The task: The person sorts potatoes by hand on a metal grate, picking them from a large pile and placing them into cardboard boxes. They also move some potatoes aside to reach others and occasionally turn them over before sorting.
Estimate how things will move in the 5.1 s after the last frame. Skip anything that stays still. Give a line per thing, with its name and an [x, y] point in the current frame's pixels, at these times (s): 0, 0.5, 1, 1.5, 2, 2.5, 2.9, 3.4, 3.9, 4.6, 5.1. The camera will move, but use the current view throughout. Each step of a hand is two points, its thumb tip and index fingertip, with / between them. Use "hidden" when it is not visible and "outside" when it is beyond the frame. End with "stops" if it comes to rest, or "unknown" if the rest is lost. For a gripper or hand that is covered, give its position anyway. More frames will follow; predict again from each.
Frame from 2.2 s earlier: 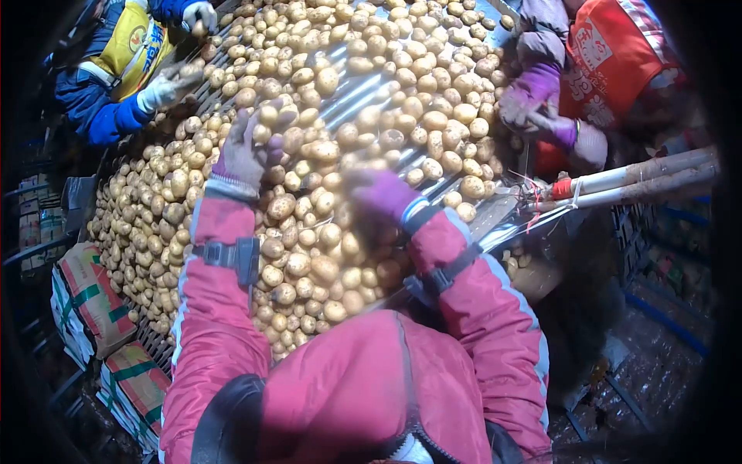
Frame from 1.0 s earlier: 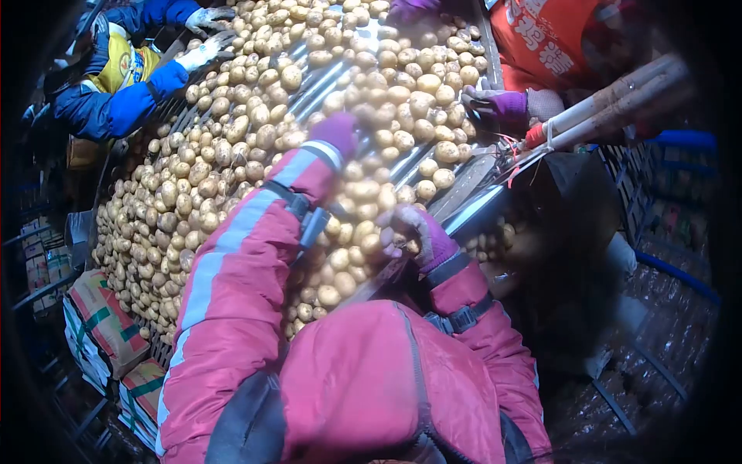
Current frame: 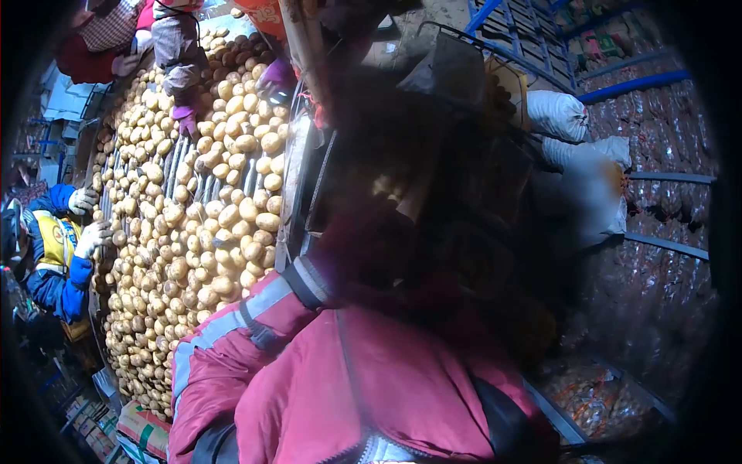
left hand: [392, 255]/[399, 234] [300, 244]/[289, 212] [189, 235]/[175, 220] [156, 226]/[154, 218] [178, 218]/[179, 204] [184, 218]/[186, 210] [169, 232]/[174, 227] [171, 197]/[171, 194] [116, 271]/[123, 250] [224, 235]/[223, 232] [224, 239]/[223, 236]
right hand: [376, 231]/[364, 217] [466, 113]/[458, 110] [234, 247]/[232, 252] [222, 186]/[218, 178] [191, 228]/[192, 227] [184, 194]/[184, 189] [186, 218]/[188, 212] [184, 184]/[186, 189] [204, 183]/[198, 181] [248, 199]/[245, 195] [242, 205]/[241, 201]

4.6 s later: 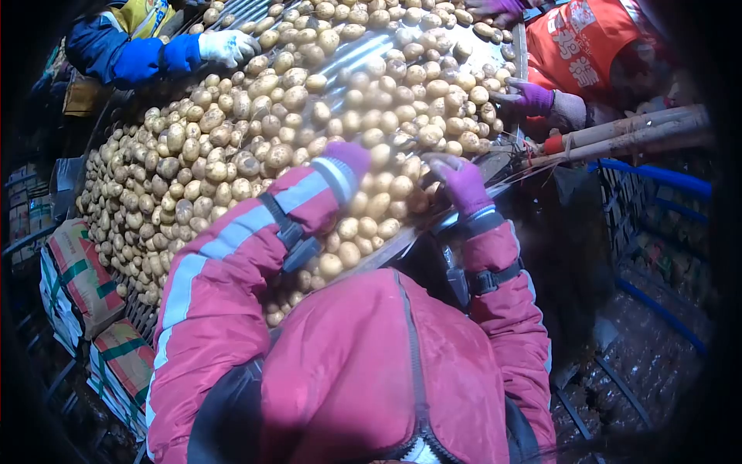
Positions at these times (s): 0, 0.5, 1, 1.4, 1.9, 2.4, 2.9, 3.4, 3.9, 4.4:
handful of small yellow potatoes: hidden hidden [236, 188] [248, 228] [266, 184] [266, 182] [347, 212] [436, 246] hidden hidden
left hand: [359, 170]/[358, 165] [360, 176]/[358, 171] [233, 169]/[255, 154] [239, 200]/[259, 189] [262, 155]/[280, 152] [272, 160]/[280, 152] [310, 177]/[309, 166] [441, 248]/[442, 242] [537, 222]/[537, 209] [310, 203]/[313, 191]
right hand: [428, 175]/[422, 165] [424, 178]/[420, 170] [376, 171]/[369, 164] [347, 130]/[341, 122] [351, 162]/[350, 161] [309, 126]/[311, 125] [316, 125]/[323, 122] [465, 252]/[445, 239] [581, 302]/[572, 282] [470, 253]/[454, 243]

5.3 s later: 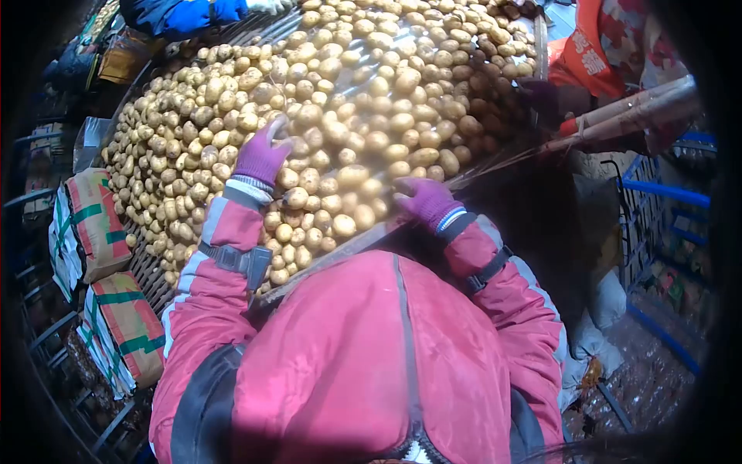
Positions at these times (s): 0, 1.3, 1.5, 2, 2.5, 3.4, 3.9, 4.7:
left hand: [295, 142]/[290, 119] [385, 126]/[384, 101] [386, 85]/[377, 66] [373, 121]/[378, 105] [395, 154]/[400, 134] [366, 116]/[370, 103] [344, 80]/[347, 76] [385, 127]/[390, 113]
right hand: [398, 195]/[396, 185] [392, 148]/[384, 133] [409, 118]/[408, 105] [375, 161]/[376, 147] [404, 136]/[385, 139] [398, 108]/[380, 113] [410, 120]/[390, 127] [391, 102]/[367, 110]

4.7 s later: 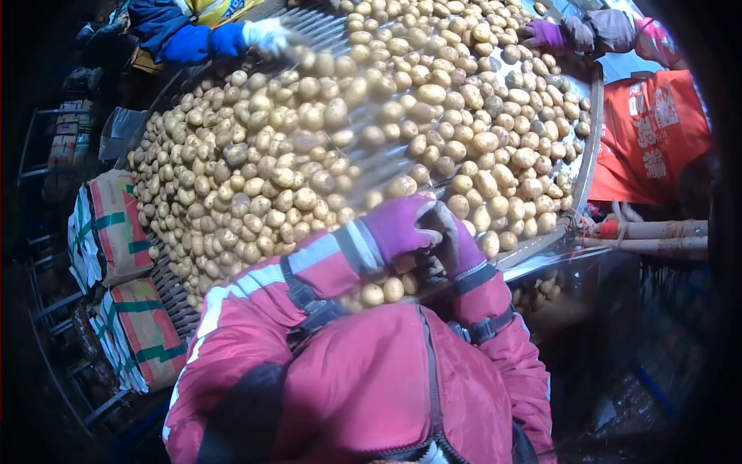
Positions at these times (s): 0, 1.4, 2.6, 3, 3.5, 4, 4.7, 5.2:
left hand: [432, 232]/[439, 213] [389, 124]/[389, 114] [464, 296]/[476, 275] [309, 193]/[292, 159] [382, 175]/[361, 137] [436, 121]/[437, 92] [396, 68]/[394, 60] [391, 74]/[390, 69]
right hand: [443, 205]/[415, 204] [461, 198]/[428, 201] [614, 355]/[614, 336] [535, 293]/[515, 277] [459, 235]/[435, 226] [481, 231]/[459, 223] [480, 237]/[455, 233] [469, 232]/[449, 225]

